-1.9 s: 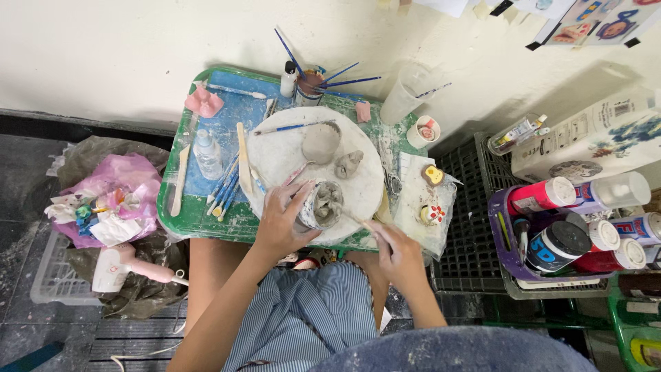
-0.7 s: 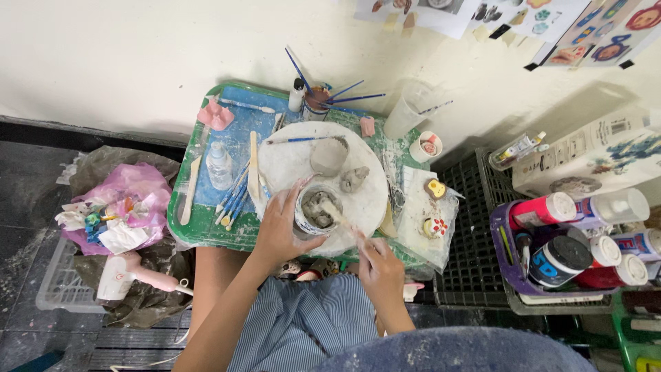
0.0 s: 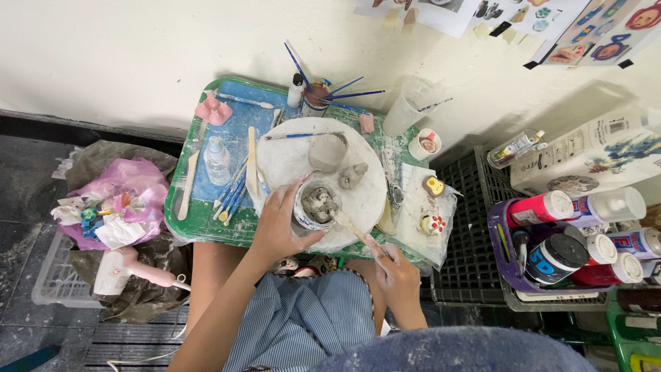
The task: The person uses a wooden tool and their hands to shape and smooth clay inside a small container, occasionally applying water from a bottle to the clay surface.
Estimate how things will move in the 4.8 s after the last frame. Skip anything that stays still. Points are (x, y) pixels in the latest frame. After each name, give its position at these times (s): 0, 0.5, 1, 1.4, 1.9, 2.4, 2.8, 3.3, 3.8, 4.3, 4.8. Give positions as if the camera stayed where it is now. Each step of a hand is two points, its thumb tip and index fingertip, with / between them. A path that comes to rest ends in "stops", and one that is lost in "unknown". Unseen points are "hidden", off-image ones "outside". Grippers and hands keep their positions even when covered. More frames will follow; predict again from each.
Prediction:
small round container of clay: (315, 205) (319, 211) (324, 211) (329, 214) (334, 213) (327, 209) (328, 207) (329, 208) (326, 212) (322, 210) (315, 217)
wooden spatula with clay-coated tip: (354, 229) (373, 214) (375, 218) (372, 230) (363, 240) (381, 234) (365, 239) (366, 251) (369, 202) (373, 227) (362, 222)
left hand: (323, 234)/(300, 177) (318, 243)/(308, 181) (323, 242)/(312, 185) (327, 239)/(314, 191) (329, 241)/(318, 197) (328, 238)/(297, 178) (333, 235)/(307, 180) (333, 236)/(306, 182) (325, 241)/(310, 189) (321, 241)/(308, 188) (308, 235)/(295, 183)
right hand: (380, 260)/(370, 239) (400, 232)/(393, 219) (401, 239)/(391, 223) (395, 259)/(389, 239) (390, 274)/(385, 252) (399, 258)/(398, 242) (379, 264)/(381, 251) (382, 275)/(380, 259) (397, 220)/(388, 207) (408, 245)/(397, 233) (374, 236)/(369, 228)

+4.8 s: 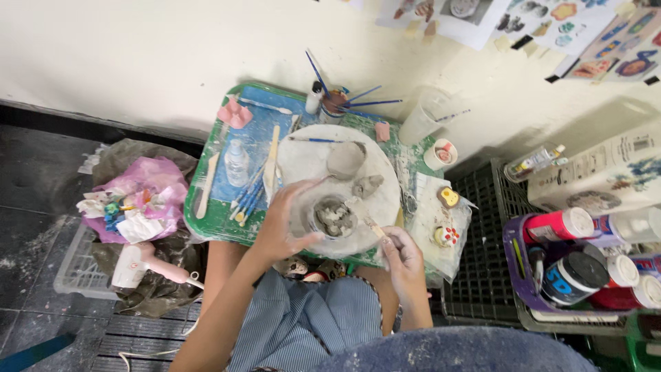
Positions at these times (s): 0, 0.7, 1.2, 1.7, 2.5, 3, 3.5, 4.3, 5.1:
wooden spatula with clay-coated tip: (374, 226) (179, 218) (242, 195) (332, 216) (327, 226) (322, 217) (322, 221) (311, 216) (311, 216)
small clear spray bottle: (237, 163) (237, 163) (332, 221) (371, 227) hidden hidden hidden hidden hidden
left hand: (321, 235)/(311, 184) (181, 241)/(193, 234) (232, 226)/(240, 217) (322, 232)/(328, 229) (309, 237)/(310, 244) (289, 236)/(299, 218) (291, 238)/(304, 213) (288, 233)/(287, 215) (290, 234)/(290, 214)
right hand: (386, 241)/(380, 232) (240, 182)/(265, 153) (318, 243)/(358, 195) (366, 234)/(361, 199) (369, 229)/(346, 206) (371, 232)/(345, 207) (368, 230)/(343, 208) (376, 227)/(349, 209) (378, 227)/(348, 211)

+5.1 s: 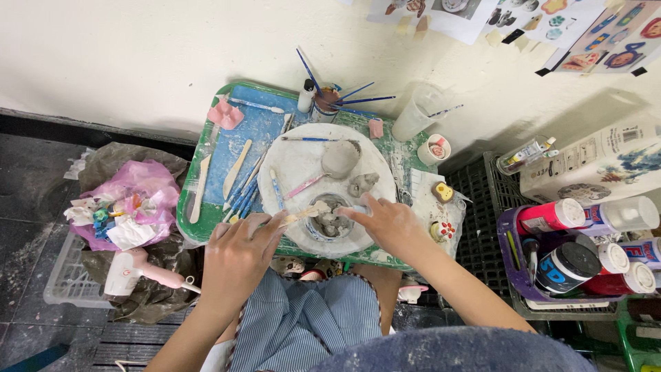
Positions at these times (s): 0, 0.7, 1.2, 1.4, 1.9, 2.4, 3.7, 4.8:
wooden spatula with clay-coated tip: (301, 215) (301, 213) (303, 215) (303, 213) (302, 214) (305, 218) (310, 220) (324, 222)
small clear spray bottle: hidden hidden hidden hidden (433, 171) (431, 135) (429, 138) (418, 168)
left hand: (280, 234)/(279, 214) (279, 233)/(278, 213) (281, 234)/(280, 214) (278, 234)/(281, 212) (279, 233)/(278, 212) (279, 236)/(278, 211) (288, 241)/(287, 214) (314, 242)/(300, 215)
right hand: (369, 223)/(339, 208) (374, 219)/(346, 201) (367, 221)/(341, 206) (367, 220)/(340, 203) (427, 165)/(461, 136) (415, 142)/(436, 123) (418, 142)/(440, 129) (330, 228)/(321, 223)

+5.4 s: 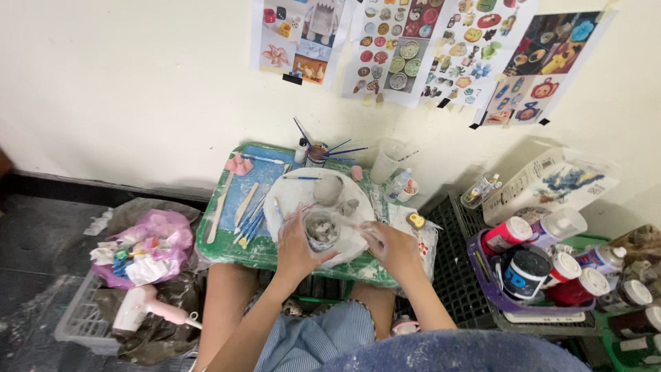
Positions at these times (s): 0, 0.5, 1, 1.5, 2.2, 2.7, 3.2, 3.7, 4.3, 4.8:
small round container of clay: (321, 230) (337, 251) (334, 227) (331, 218) stops
wooden spatula with clay-coated tip: (349, 223) (350, 246) (372, 230) (370, 212) (370, 219) (370, 219) (370, 219) (370, 219) (369, 214) (360, 213)
left hand: (335, 252)/(298, 204) (341, 279)/(325, 227) (342, 253)/(317, 201) (345, 241)/(305, 190) (298, 260)/(282, 226) (250, 291)/(241, 277) (192, 313)/(168, 298) (279, 291)/(265, 270) (351, 241)/(313, 185) (347, 242)/(311, 186)
right hand: (363, 237)/(363, 226) (352, 251)/(353, 240) (376, 227)/(375, 227) (378, 204)/(372, 210) (393, 281)/(396, 276) (381, 307)/(385, 293) (413, 313)/(423, 302) (396, 250)/(408, 232) (379, 215)/(376, 214) (371, 223)/(365, 223)

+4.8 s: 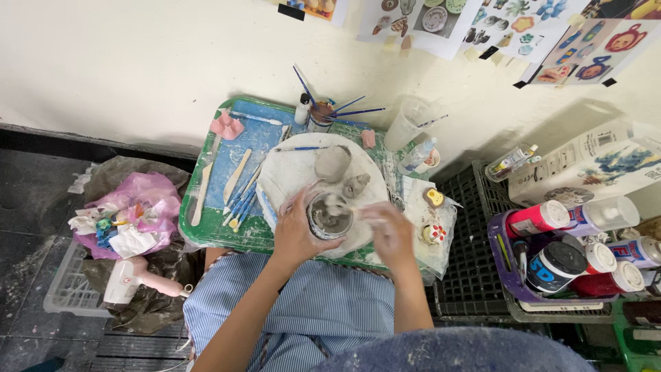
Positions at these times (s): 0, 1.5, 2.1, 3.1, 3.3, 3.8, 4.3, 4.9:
wooden spatula with clay-coated tip: (356, 211) (359, 220) (355, 205) (345, 214) (347, 232) (349, 209) (353, 214) (380, 212)
right hand: (367, 220)/(361, 220) (373, 204)/(364, 216) (370, 190)/(366, 201) (353, 220)/(352, 219) (351, 234)/(351, 234) (361, 200)/(355, 205) (381, 200)/(374, 207) (400, 202)/(396, 195)

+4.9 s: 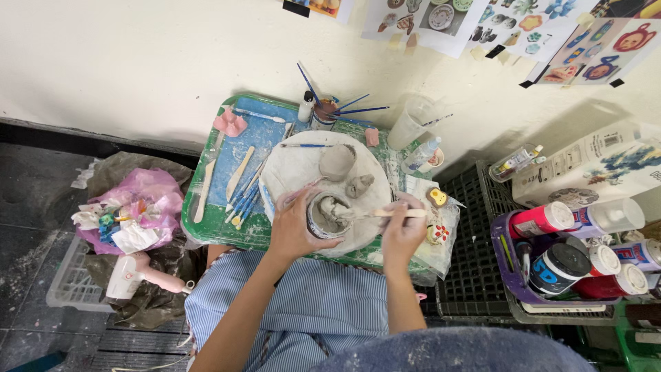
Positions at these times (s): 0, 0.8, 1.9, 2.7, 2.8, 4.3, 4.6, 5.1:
wooden spatula with clay-coated tip: (382, 213) (364, 243) (344, 198) (353, 187) stops
flat wooden modeling knife: (239, 173) (239, 173) (239, 173) (239, 173) (239, 173) (416, 223) (392, 214) (388, 216)
left hand: (339, 241)/(311, 186) (333, 243)/(310, 184) (333, 246)/(308, 183) (231, 186)/(220, 172) (230, 188)/(219, 174) (337, 184)/(339, 139) (347, 190)/(344, 135) (344, 167)/(333, 125)
right hand: (402, 203)/(398, 196) (396, 258)/(381, 257) (363, 175)/(353, 190) (411, 206)/(397, 204) (410, 207)/(397, 205) (405, 229)/(399, 220) (384, 230)/(378, 221) (385, 232)/(374, 223)

